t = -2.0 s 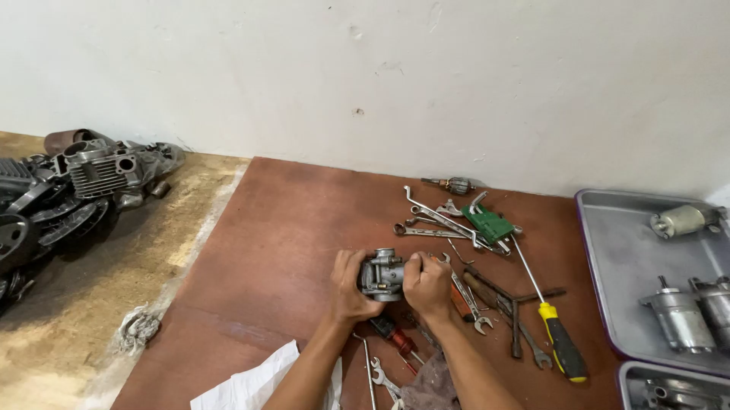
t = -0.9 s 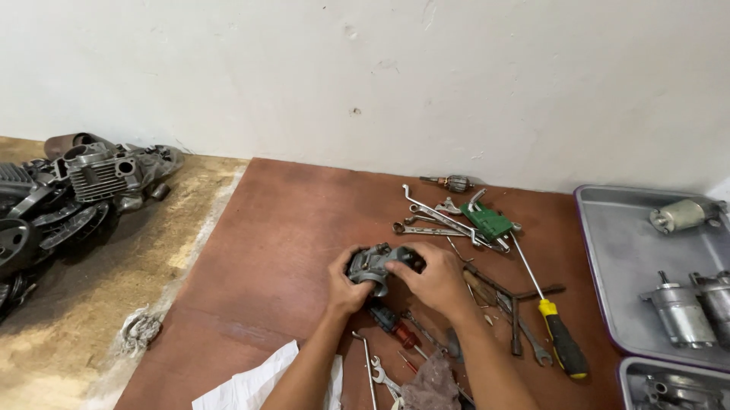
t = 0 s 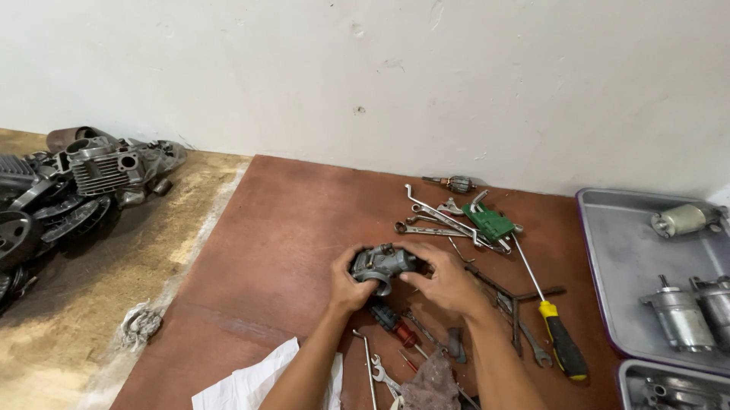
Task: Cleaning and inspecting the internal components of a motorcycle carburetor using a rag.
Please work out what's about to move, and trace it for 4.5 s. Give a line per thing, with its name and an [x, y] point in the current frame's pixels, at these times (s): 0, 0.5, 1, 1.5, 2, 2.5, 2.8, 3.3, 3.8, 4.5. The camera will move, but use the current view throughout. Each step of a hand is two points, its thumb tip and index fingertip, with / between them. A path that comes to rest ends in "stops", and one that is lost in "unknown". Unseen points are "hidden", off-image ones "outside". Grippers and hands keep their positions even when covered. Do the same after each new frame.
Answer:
right hand: [400, 277]/[397, 247] [402, 264]/[399, 255] [403, 270]/[402, 248] [409, 246]/[410, 251] [408, 242]/[412, 268] [395, 252]/[406, 250] [402, 246]/[407, 250] [402, 254]/[404, 248] [400, 269]/[398, 248] [412, 271]/[405, 246]

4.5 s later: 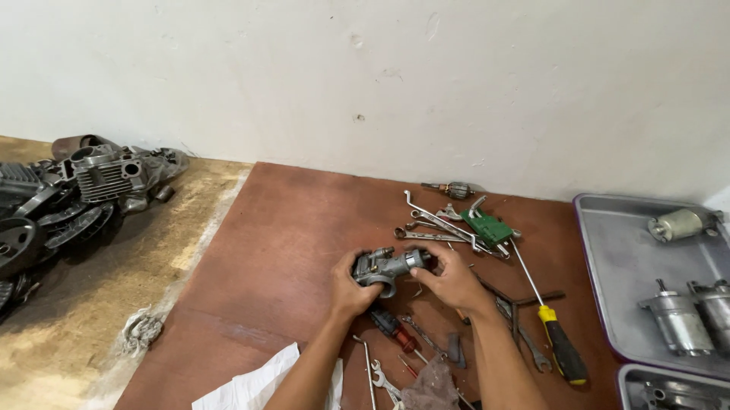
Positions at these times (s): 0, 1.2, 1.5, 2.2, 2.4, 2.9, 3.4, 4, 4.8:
dark round carburetor cap: [429, 261] [449, 262] [455, 260] [491, 252] [503, 248] [455, 265] [413, 280] stops
silver cylindrical throttle slide: [415, 260] [434, 263] [440, 260] [475, 251] [491, 247] [446, 268] [421, 284] [430, 277] [435, 274]
long coil spring: hidden hidden [420, 264] [431, 254] [436, 250] [420, 287] [391, 301] stops
right hand: [411, 276]/[404, 251] [415, 278]/[420, 257] [423, 274]/[428, 256] [455, 260]/[462, 244] [467, 255]/[478, 238] [431, 291]/[435, 272] [414, 298]/[420, 285] [423, 294]/[422, 269] [421, 298]/[417, 281]

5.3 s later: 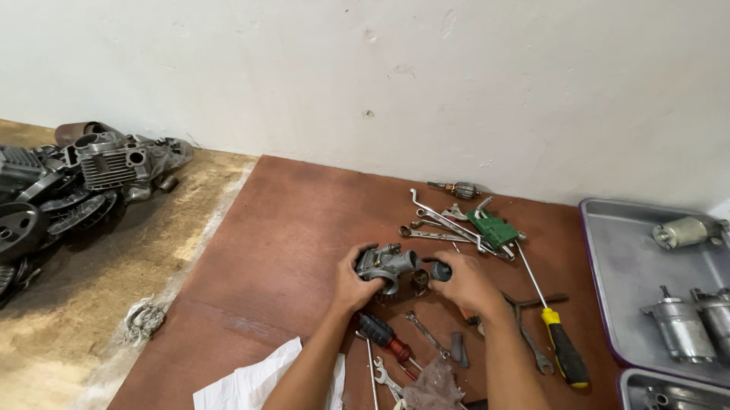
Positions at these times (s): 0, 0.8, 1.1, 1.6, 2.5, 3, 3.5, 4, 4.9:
silver cylindrical throttle slide: [440, 271] [436, 282] [435, 284] [438, 285] [444, 292] stops
small dark sandpaper strip: [459, 348] [459, 348] [459, 348] [459, 348] [444, 300] [444, 273] [445, 266] stops
right hand: [437, 285]/[437, 260] [441, 295]/[440, 275] [442, 296]/[440, 278] [444, 302]/[444, 274] [447, 306]/[443, 290] [442, 282]/[441, 264] [440, 275]/[441, 261] [452, 267]/[444, 257] [441, 270]/[435, 256]

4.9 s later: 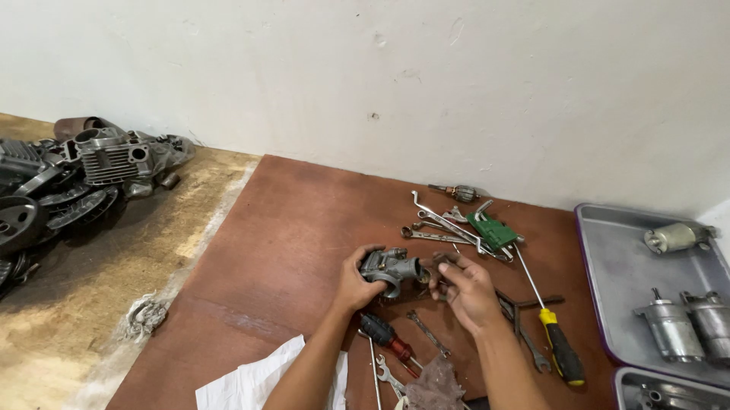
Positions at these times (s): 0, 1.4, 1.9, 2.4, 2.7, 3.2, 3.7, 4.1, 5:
grey metal carburetor body: [388, 269] [377, 266] [377, 269] [375, 269] [373, 270] [374, 273] stops
small dark sandpaper strip: [443, 262] [421, 286] [421, 286] [410, 292] [417, 310] hidden hidden hidden hidden
left hand: [386, 282]/[383, 247] [377, 279]/[378, 244] [375, 284]/[380, 244] [374, 284]/[379, 245] [372, 288]/[380, 244] [363, 301]/[379, 243] [377, 277]/[377, 247] [367, 273]/[371, 254] [368, 275]/[371, 257]
right hand: [443, 268]/[437, 254] [414, 290]/[411, 277] [415, 292]/[410, 276] [413, 294]/[407, 283] [411, 314]/[405, 287] [399, 304]/[398, 297] [392, 306]/[392, 303] [407, 330]/[393, 309] [413, 330]/[401, 306]

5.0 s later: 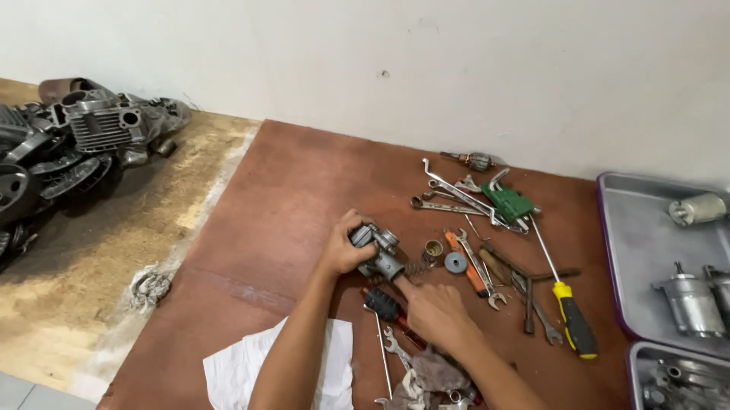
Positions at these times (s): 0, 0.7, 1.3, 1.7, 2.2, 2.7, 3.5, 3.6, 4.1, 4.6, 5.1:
right hand: [418, 303]/[406, 279] [428, 314]/[406, 276] [425, 307]/[404, 281] [417, 313]/[393, 284] [420, 314]/[394, 279] [420, 311]/[384, 274] [430, 306]/[413, 270] [420, 295]/[415, 276] [429, 294]/[414, 269] [421, 309]/[410, 274] [418, 297]/[406, 282]

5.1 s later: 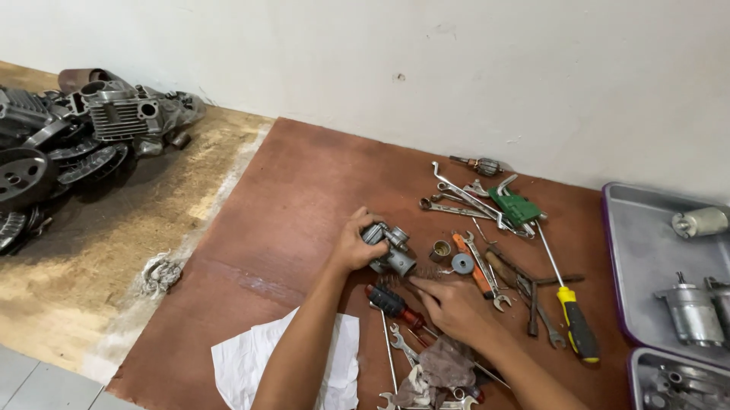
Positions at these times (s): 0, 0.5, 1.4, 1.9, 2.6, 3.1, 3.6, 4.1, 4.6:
small dark sandpaper strip: hidden hidden hidden hidden [433, 295] [418, 277] [412, 274] [416, 261] [433, 269]
left hand: [385, 246]/[385, 226] [384, 245]/[387, 226] [384, 247]/[386, 226] [383, 245]/[386, 226] [383, 243]/[384, 225] [376, 225]/[382, 229] [375, 220]/[376, 233] [357, 213]/[382, 197] [387, 236]/[387, 226]
right hand: [426, 295]/[415, 280] [431, 314]/[420, 271] [430, 313]/[412, 273] [443, 291]/[417, 258] [430, 303]/[430, 303] [421, 278]/[416, 261] [400, 277]/[415, 259] [396, 255]/[408, 269] [416, 278]/[422, 276]

